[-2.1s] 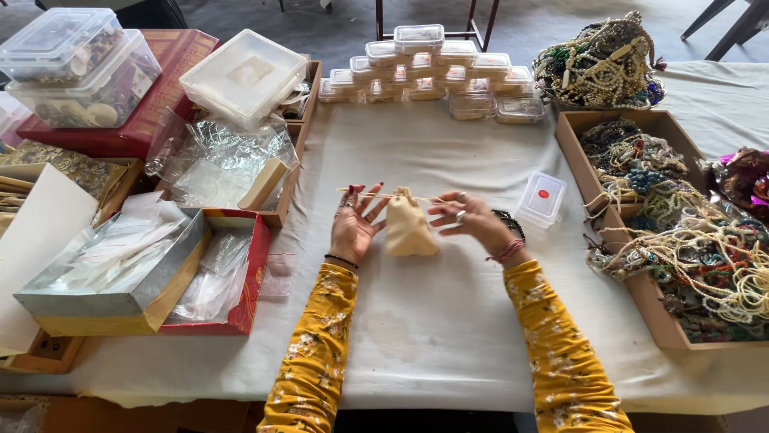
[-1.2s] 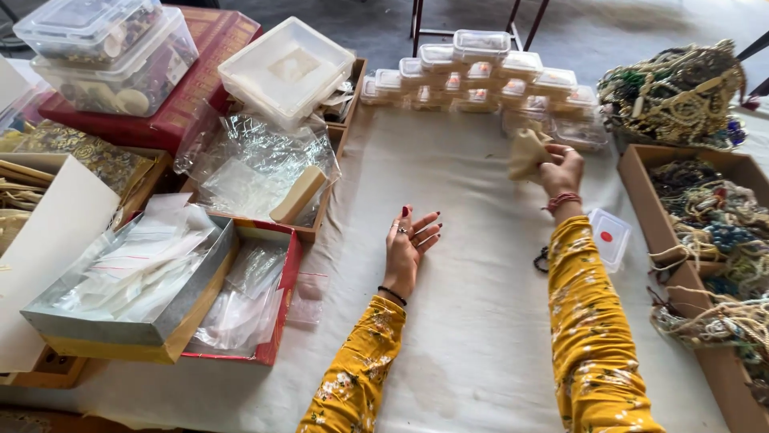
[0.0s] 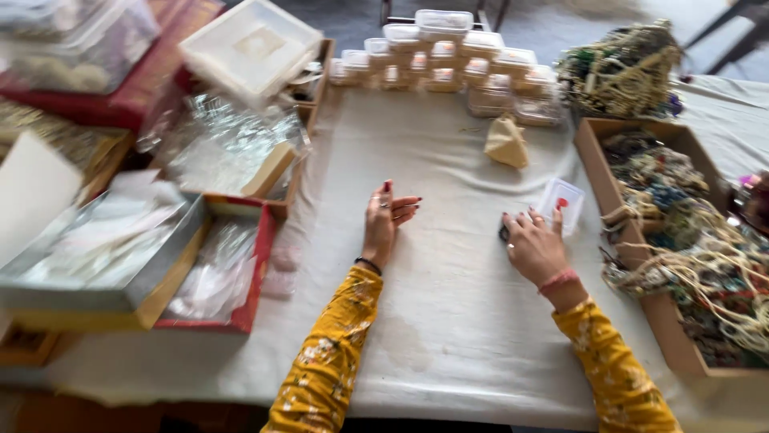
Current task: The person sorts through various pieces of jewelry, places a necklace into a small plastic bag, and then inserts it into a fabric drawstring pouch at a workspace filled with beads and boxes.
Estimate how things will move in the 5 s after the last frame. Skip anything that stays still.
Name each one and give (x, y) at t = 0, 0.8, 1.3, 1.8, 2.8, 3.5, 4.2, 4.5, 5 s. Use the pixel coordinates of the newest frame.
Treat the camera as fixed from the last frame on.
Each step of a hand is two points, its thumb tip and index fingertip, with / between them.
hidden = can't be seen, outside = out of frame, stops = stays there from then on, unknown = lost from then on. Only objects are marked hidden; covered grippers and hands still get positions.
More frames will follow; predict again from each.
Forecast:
black beaded necklace: (505, 233) (470, 268) (469, 269) (469, 266) hidden hidden (493, 270) stops
small clear zip bag: hidden hidden hidden hidden (442, 271) (452, 276) (498, 241) (497, 243) (424, 254)
bunch of small clear zip bags: hidden hidden hidden (135, 239) (419, 255) (411, 258) (344, 254) (339, 259) (338, 260)
left hand: (384, 185)/(395, 184) (347, 243)/(306, 238) (310, 284)/(274, 264) (135, 258)/(123, 253) (435, 241)/(431, 238) (429, 245)/(416, 249) (314, 236)/(302, 201) (336, 241)/(330, 237) (433, 248)/(426, 238)
right hand: (513, 243)/(503, 215) (484, 290)/(470, 254) (485, 285)/(476, 255) (484, 285)/(477, 256) (471, 260)/(473, 244) (476, 263)/(468, 258) (513, 241)/(503, 236) (511, 244)/(502, 239) (493, 260)/(490, 236)

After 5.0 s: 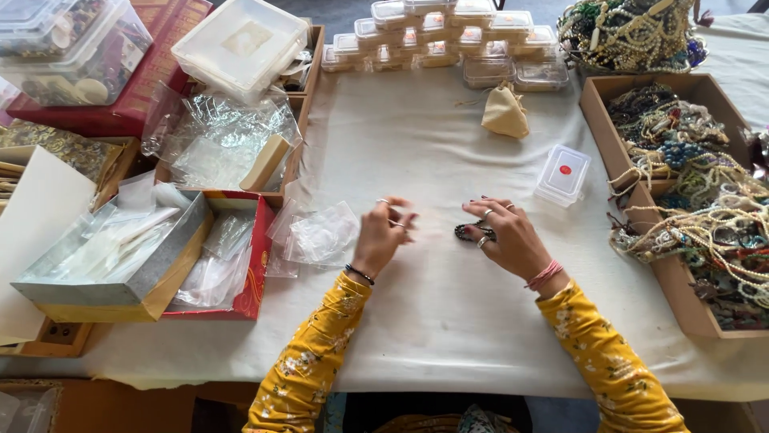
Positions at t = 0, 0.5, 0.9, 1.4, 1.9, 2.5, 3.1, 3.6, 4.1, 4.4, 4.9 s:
black beaded necklace: (471, 232) (473, 221) (470, 223) (480, 227) (470, 247) (470, 237) (457, 246) stops
small clear zip bag: (408, 225) (403, 204) (397, 204) (411, 220) (428, 222) (438, 226) (437, 240) (437, 234) (440, 240) (429, 235) (425, 234)
left hand: (416, 218)/(411, 209) (406, 233)/(399, 230) (408, 228)/(401, 228) (425, 231)/(415, 235) (434, 238)/(434, 236) (429, 235)/(425, 232) (430, 242)/(426, 232) (436, 251)/(443, 233) (451, 267)/(449, 210) (445, 247)/(430, 215) (444, 250)/(427, 209)
right hand: (472, 224)/(467, 200) (477, 227)/(480, 221) (478, 230)/(479, 223) (488, 216)/(485, 207) (449, 238)/(447, 235) (453, 235)/(453, 235) (444, 243)/(457, 233) (441, 248)/(444, 238) (434, 258)/(434, 232) (464, 242)/(453, 233) (465, 257)/(452, 248)

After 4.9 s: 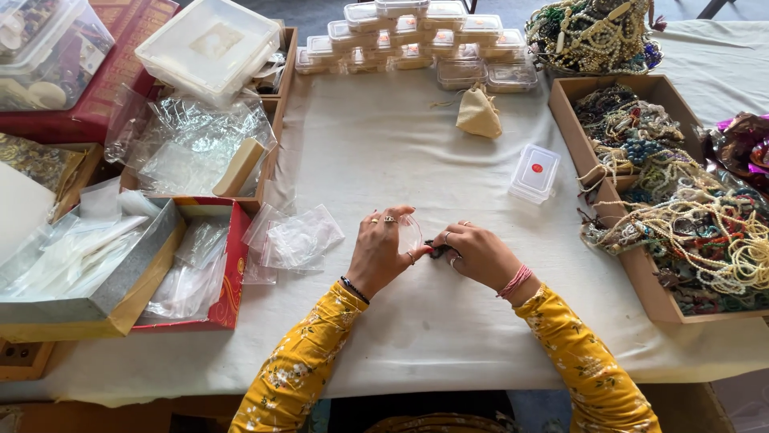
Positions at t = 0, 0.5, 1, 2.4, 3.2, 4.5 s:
black beaded necklace: (439, 250) (440, 246) (422, 247) (435, 240) (422, 251) (428, 244)
small clear zip bag: (410, 235) (424, 241) (418, 239) (427, 227) (424, 239) (428, 228)
left hand: (428, 250)/(411, 209) (442, 269)/(428, 223) (441, 261)/(421, 213) (414, 228)/(426, 224) (416, 229)/(422, 225) (421, 236)/(424, 209)
right hand: (449, 256)/(436, 248) (439, 240)/(432, 225) (451, 227)/(444, 213) (446, 232)/(434, 219) (434, 241)/(429, 234) (445, 237)/(439, 215)

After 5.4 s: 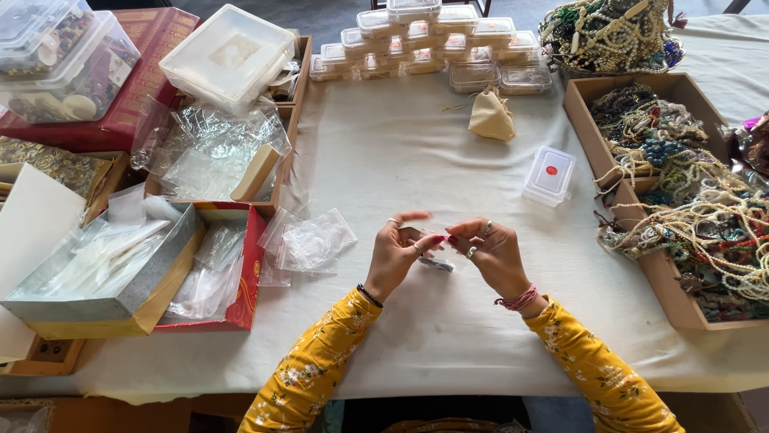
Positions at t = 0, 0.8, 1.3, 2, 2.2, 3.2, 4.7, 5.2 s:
black beaded necklace: (436, 262) (436, 250) (436, 252) (441, 240) (440, 242) (440, 244) (452, 229) (448, 231)
small clear zip bag: (435, 249) (435, 243) (440, 245) (448, 233) (446, 235) (447, 237) (459, 224) (455, 228)
bunch of beige fabric pouches: hidden hidden outside outside outside (178, 127) (239, 166) (239, 166)
left hand: (433, 235)/(430, 224) (426, 234)/(434, 231) (438, 249)/(433, 240) (23, 209)/outside outside (205, 139)/(208, 119) (428, 232)/(416, 228) (410, 230)/(409, 228)
right hand: (459, 242)/(453, 232) (452, 244)/(443, 227) (452, 247)/(454, 238) (456, 238)/(451, 228) (453, 241)/(449, 230) (452, 243)/(448, 232) (468, 230)/(463, 214) (460, 232)/(456, 210)

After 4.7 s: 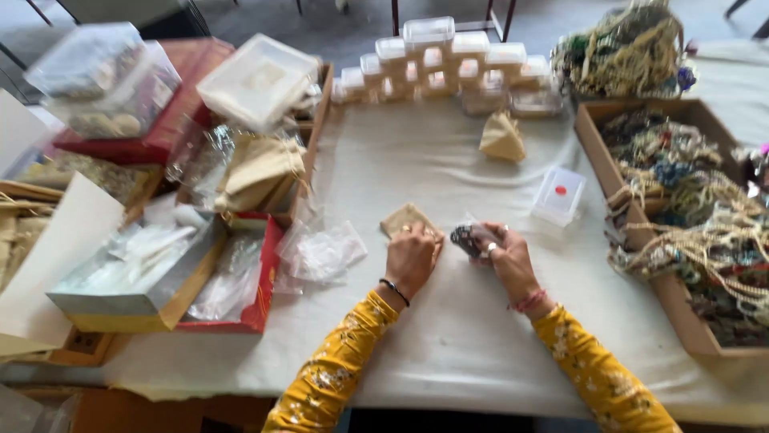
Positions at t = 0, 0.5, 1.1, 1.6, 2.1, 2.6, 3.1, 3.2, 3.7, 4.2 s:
black beaded necklace: (465, 241) (461, 242) (460, 258) (463, 257) (464, 266) hidden hidden hidden hidden hidden
small clear zip bag: (472, 236) (468, 239) (465, 256) (469, 252) (462, 260) hidden hidden hidden hidden hidden
beige drawstring pouch: (407, 224) (415, 226) (427, 229) (427, 241) (434, 279) (437, 292) (444, 276) (450, 267) (445, 271) (444, 273)
left hand: (441, 242)/(430, 238) (423, 240)/(422, 238) (444, 248)/(443, 243) (453, 253)/(450, 250) (449, 264)/(436, 217) (447, 255)/(456, 271) (453, 255)/(453, 237) (458, 266)/(459, 269) (452, 270)/(463, 245) (456, 266)/(465, 245)
right hand: (482, 242)/(477, 226) (472, 243)/(469, 222) (462, 258)/(454, 244) (472, 250)/(461, 241) (470, 256)/(455, 244) (464, 266)/(457, 261) (469, 261)/(461, 250) (476, 251)/(470, 241) (460, 270)/(454, 259) (466, 267)/(456, 265)

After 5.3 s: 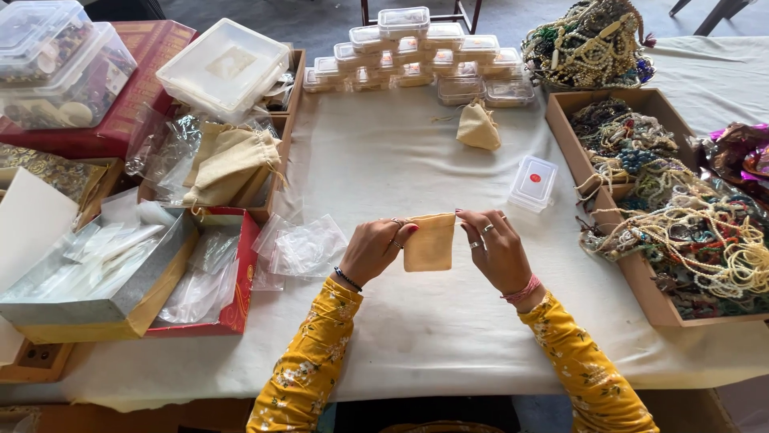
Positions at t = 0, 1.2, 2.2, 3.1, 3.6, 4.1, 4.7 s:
beige drawstring pouch: (429, 243) (417, 252) (412, 256) (492, 125) (501, 125) (513, 127) (513, 127)
left hand: (412, 225)/(411, 229) (419, 233)/(413, 224) (429, 239)/(432, 225) (415, 220)/(413, 201) unknown
right hand: (462, 225)/(459, 211) (449, 236)/(447, 232) (454, 229)/(454, 225) (505, 144)/(501, 134) (505, 130)/(517, 125) (524, 137)/(535, 126) (683, 203)/(697, 179)

